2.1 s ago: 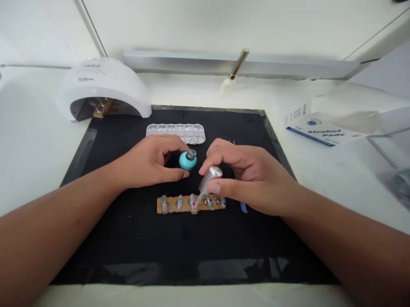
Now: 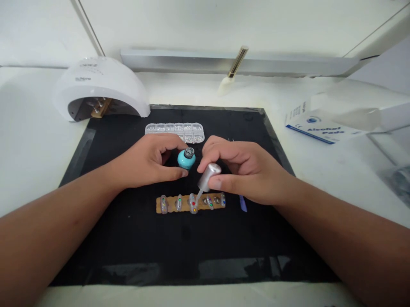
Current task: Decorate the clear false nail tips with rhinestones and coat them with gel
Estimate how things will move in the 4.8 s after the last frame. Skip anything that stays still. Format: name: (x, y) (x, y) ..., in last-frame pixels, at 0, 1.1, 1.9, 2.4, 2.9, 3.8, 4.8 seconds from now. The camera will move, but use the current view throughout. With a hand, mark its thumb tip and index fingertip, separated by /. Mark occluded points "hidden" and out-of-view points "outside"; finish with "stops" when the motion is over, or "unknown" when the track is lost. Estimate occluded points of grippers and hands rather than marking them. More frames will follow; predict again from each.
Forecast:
turquoise gel polish bottle: (186, 159) (185, 154) (186, 155) (186, 155) (182, 145) (156, 154) (155, 154)
silver polish cap with brush: (208, 178) (206, 176) (208, 165) (206, 167) (214, 169) (193, 169) (190, 168)
left hand: (186, 170)/(186, 163) (186, 168)/(184, 160) (186, 168)/(186, 158) (186, 168)/(185, 159) (185, 160)/(180, 151) (156, 165)/(157, 154) (155, 165)/(154, 156)
right hand: (202, 182)/(202, 177) (202, 179)/(200, 172) (201, 162)/(201, 163) (200, 166)/(201, 165) (210, 164)/(208, 162) (187, 170)/(187, 165) (182, 171)/(188, 168)

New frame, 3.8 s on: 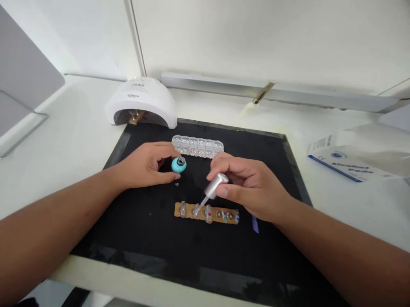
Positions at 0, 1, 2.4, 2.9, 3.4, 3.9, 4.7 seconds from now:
turquoise gel polish bottle: (179, 165) (177, 165) (177, 165) (176, 165) (176, 165) (178, 166) (187, 174)
silver polish cap with brush: (215, 187) (212, 185) (210, 187) (211, 185) (211, 190) (222, 172) (207, 166)
left hand: (178, 174)/(179, 165) (176, 175)/(177, 166) (176, 174)/(176, 166) (176, 174)/(177, 166) (176, 174)/(177, 166) (177, 175)/(179, 168) (182, 181)/(185, 173)
right hand: (210, 187)/(209, 182) (205, 186)/(209, 184) (203, 188)/(207, 185) (205, 184)/(209, 182) (205, 191)/(207, 186) (220, 172)/(219, 169) (202, 167)/(203, 162)

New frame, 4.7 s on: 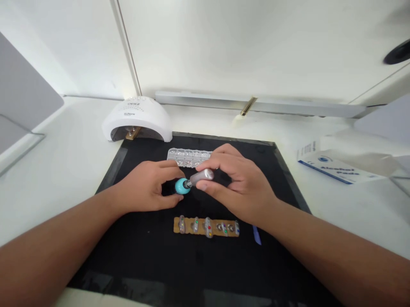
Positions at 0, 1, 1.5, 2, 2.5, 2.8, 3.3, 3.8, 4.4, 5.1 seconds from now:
turquoise gel polish bottle: (183, 186) (184, 185) (184, 185) (184, 186) (180, 184) (174, 181) stops
silver polish cap with brush: (201, 177) (212, 169) (212, 169) (213, 167) (217, 185) (213, 205) (206, 205) (208, 208) (211, 201) (209, 197)
left hand: (178, 194)/(181, 186) (179, 195)/(181, 187) (178, 195)/(181, 186) (179, 196)/(182, 187) (175, 194)/(179, 185) (172, 192)/(173, 183) stops
right hand: (196, 179)/(197, 174) (208, 166)/(210, 167) (208, 167)/(209, 168) (209, 164)/(210, 164) (213, 183)/(211, 179) (209, 208)/(207, 201) (201, 207)/(200, 203) (204, 211)/(202, 205) (205, 202)/(204, 198) (205, 197)/(203, 192)

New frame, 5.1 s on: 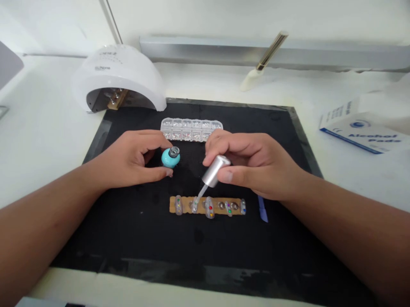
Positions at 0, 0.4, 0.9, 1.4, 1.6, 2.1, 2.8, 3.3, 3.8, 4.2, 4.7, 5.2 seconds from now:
silver polish cap with brush: (214, 173) (210, 175) (211, 177) (209, 178) (211, 169) (210, 172) (213, 171) (209, 178) (208, 182) (214, 171) hidden (199, 122)
right hand: (209, 174)/(206, 168) (205, 179)/(206, 173) (205, 181)/(204, 175) (204, 181)/(203, 175) (204, 171)/(204, 166) (203, 174)/(204, 170) (206, 172)/(206, 168) (204, 183)/(204, 177) (202, 188)/(203, 180) (209, 170)/(207, 166) unknown

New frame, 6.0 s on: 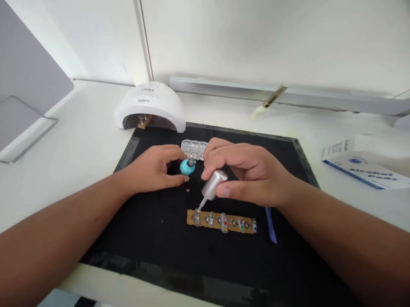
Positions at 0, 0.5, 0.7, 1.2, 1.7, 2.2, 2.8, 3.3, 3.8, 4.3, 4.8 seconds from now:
silver polish cap with brush: (213, 186) (203, 200) (203, 198) (205, 197) (203, 190) (203, 192) (206, 185) (202, 184) (200, 195) (203, 188) (203, 186)
left hand: (185, 178)/(186, 170) (183, 170)/(181, 164) stops
right hand: (210, 188)/(205, 181) (199, 207)/(196, 201) (198, 202)/(195, 196) (201, 200)/(196, 194) (201, 192)/(196, 187) (200, 197)/(196, 191) (203, 186)/(198, 181) (199, 186)/(196, 183) (196, 199)/(195, 196) (198, 188)/(196, 185) (200, 187)/(197, 186)

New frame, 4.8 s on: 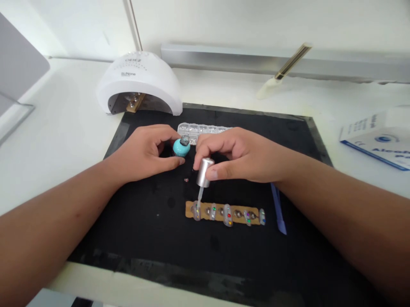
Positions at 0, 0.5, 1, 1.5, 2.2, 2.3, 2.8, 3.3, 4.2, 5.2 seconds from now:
silver polish cap with brush: (204, 175) (205, 183) (208, 187) (210, 174) (211, 174) (208, 183) (208, 173) (206, 172) (205, 185) (207, 169)
right hand: (201, 176)/(197, 174) (203, 186)/(196, 182) (206, 188)/(198, 182) (207, 176)/(201, 172) (209, 177)/(200, 172) (206, 184)/(199, 178) (206, 176)/(199, 171) (204, 175)/(199, 171) (203, 185)/(197, 181) (205, 170)/(200, 169)

